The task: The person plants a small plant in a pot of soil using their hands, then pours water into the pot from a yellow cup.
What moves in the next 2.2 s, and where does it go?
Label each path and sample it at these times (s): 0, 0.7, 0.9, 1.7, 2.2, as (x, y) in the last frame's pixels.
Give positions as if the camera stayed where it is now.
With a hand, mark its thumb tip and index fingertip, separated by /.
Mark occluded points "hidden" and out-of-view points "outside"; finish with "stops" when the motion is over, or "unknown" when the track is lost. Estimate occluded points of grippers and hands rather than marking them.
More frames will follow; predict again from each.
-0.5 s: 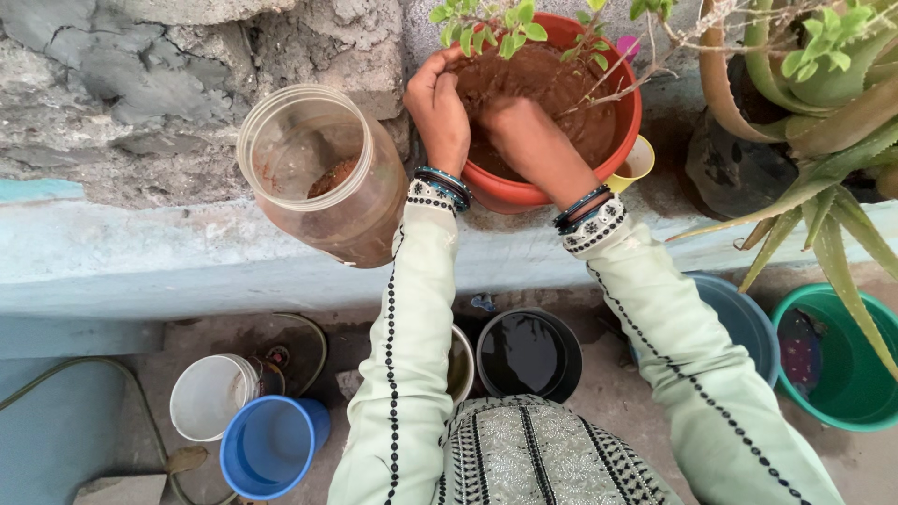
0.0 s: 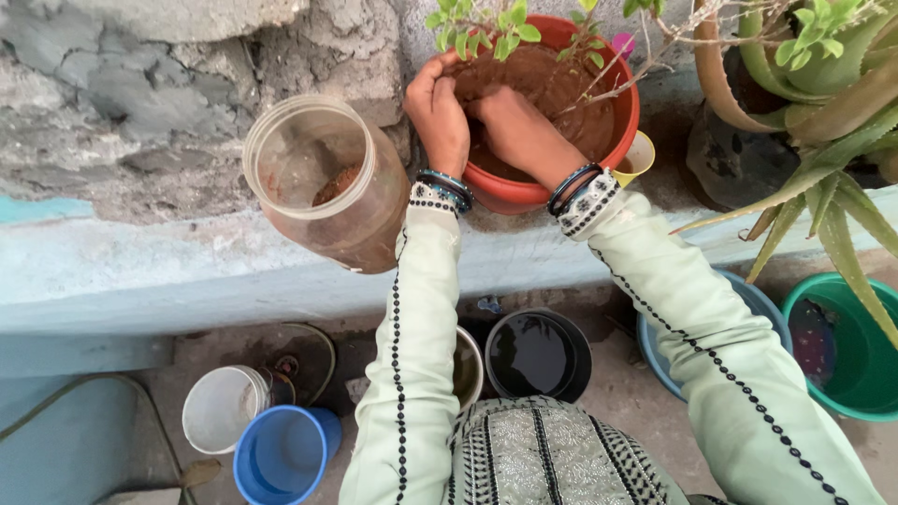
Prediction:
right hand: (480, 124)/(466, 117) (474, 123)/(464, 109) (469, 115)/(457, 95) (477, 98)/(468, 83) (454, 116)/(445, 100)

